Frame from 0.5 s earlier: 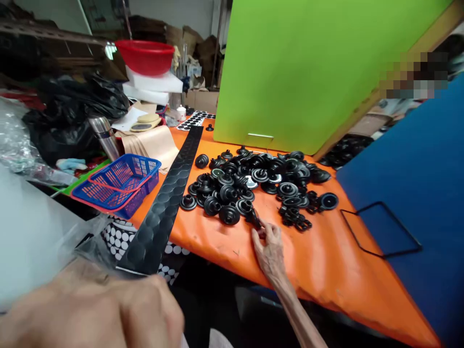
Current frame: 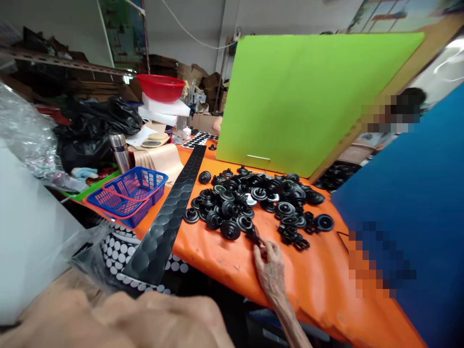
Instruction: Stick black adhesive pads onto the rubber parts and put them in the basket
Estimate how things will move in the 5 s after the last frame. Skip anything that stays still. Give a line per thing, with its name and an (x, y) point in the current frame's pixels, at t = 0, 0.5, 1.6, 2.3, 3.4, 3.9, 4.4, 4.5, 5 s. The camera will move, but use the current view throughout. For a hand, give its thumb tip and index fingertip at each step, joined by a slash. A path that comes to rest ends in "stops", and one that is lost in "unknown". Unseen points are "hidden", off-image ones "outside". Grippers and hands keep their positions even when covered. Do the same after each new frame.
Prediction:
round black rubber part: (191, 216) (191, 216) (191, 216) (191, 216) (191, 216) (197, 219) (189, 235) (190, 243) (193, 260)
round black rubber part: (254, 236) (257, 235) (240, 237) stops
round black adhesive pad: hidden hidden hidden hidden (165, 276) (217, 250) (221, 262) (219, 265) (206, 264)
right hand: (258, 245)/(257, 238) (258, 243)/(254, 240) (162, 276)/(162, 283) (134, 294)/(141, 280) (166, 286)/(163, 266) (222, 253)/(217, 259) (225, 269)/(224, 264) (224, 265)/(226, 267) (213, 263)/(212, 273)

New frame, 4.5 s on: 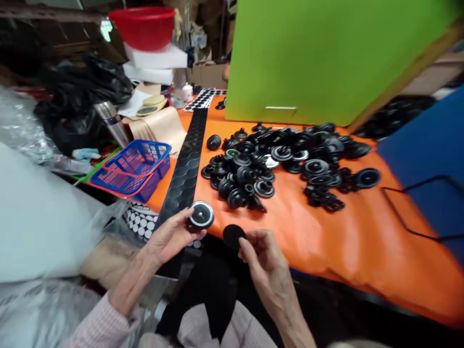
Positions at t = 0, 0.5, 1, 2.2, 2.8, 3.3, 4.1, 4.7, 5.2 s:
round black rubber part: (201, 216) (206, 232) (211, 236) (204, 236) (177, 213) (142, 167) stops
round black adhesive pad: (233, 237) (219, 237) (210, 236) (202, 237) (166, 211) hidden hidden hidden hidden
round black adhesive pad: hidden hidden hidden hidden hidden hidden hidden (169, 246) (248, 229)
left hand: (195, 208)/(199, 207) (205, 237)/(206, 219) (209, 244)/(210, 223) (201, 236)/(201, 225) (165, 208)/(169, 199) (127, 171)/(128, 171) (161, 256)/(163, 252) (161, 235)/(156, 245) (239, 209)/(241, 197)
right hand: (239, 238)/(242, 238) (227, 236)/(227, 245) (221, 237)/(219, 247) (214, 238)/(212, 246) (181, 223)/(181, 221) (163, 180)/(162, 179) (167, 265)/(170, 257) (180, 254)/(171, 248) (253, 231)/(251, 235)

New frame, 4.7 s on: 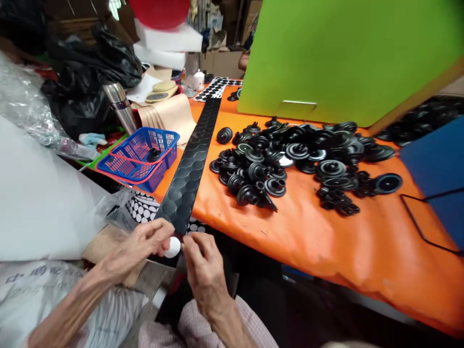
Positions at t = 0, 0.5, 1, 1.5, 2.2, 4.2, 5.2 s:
long black adhesive pad sheet: (190, 169) (194, 166) (194, 166) (194, 166) (194, 166) (188, 164) (195, 161)
round black rubber part: (246, 195) (249, 194) (222, 199) (209, 219) (212, 225) (150, 156) (150, 156)
round black adhesive pad: (181, 239) (262, 228) (248, 235) (222, 225) (212, 225) hidden hidden
left hand: (174, 227)/(167, 236) (252, 206)/(255, 193) (227, 186)/(230, 190) (211, 227)/(215, 209) (214, 232)/(218, 213) (161, 232)/(165, 230) (219, 198)/(217, 195)
right hand: (192, 248)/(182, 241) (269, 230)/(265, 234) (259, 235)/(260, 220) (232, 222)/(229, 228) (224, 224)/(220, 229) (167, 231)/(168, 220) (235, 213)/(232, 219)

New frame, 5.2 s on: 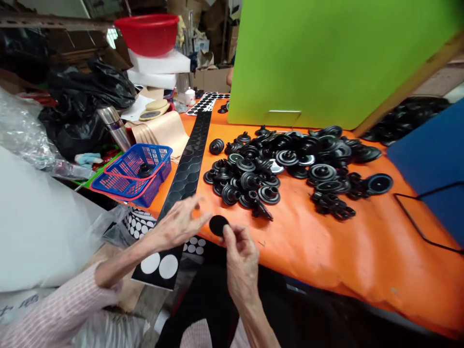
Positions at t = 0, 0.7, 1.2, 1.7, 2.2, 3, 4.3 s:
round black rubber part: (230, 195) (212, 210) (205, 225) (207, 227) (207, 227) (198, 226) (147, 168)
round black adhesive pad: (218, 225) (237, 235) (213, 227) (205, 226) (204, 226) (193, 225) hidden
left hand: (210, 211)/(210, 207) (212, 198)/(213, 203) (202, 230)/(207, 214) (203, 233)/(208, 216) (202, 232)/(207, 217) (192, 223)/(192, 216) (163, 253)/(168, 245)
right hand: (227, 225)/(225, 231) (245, 239)/(245, 230) (222, 226)/(220, 230) (216, 226)/(214, 230) (214, 226)/(214, 232) (202, 225)/(205, 223) (171, 250)/(176, 238)

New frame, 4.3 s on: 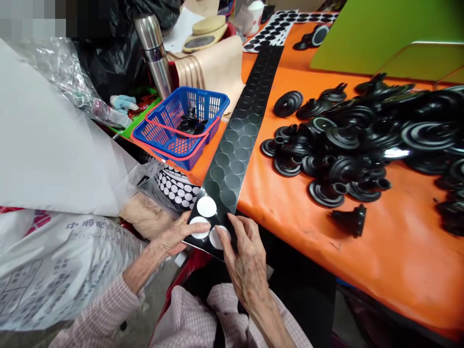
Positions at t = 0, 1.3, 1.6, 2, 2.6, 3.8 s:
round black rubber part: (352, 220) (352, 220) (358, 211) (312, 218) (284, 226) (273, 222)
round black adhesive pad: hidden (326, 224) outside (393, 264) (304, 234) (286, 227)
left hand: (212, 228)/(211, 216) (330, 214)/(297, 211) (412, 230)/(376, 219) (351, 227)/(329, 212) (303, 243)/(303, 217) (291, 230)/(288, 215)
right hand: (221, 227)/(224, 213) (329, 232)/(316, 232) outside (426, 280)/(414, 269) (332, 239)/(314, 244) (305, 233)/(300, 237)

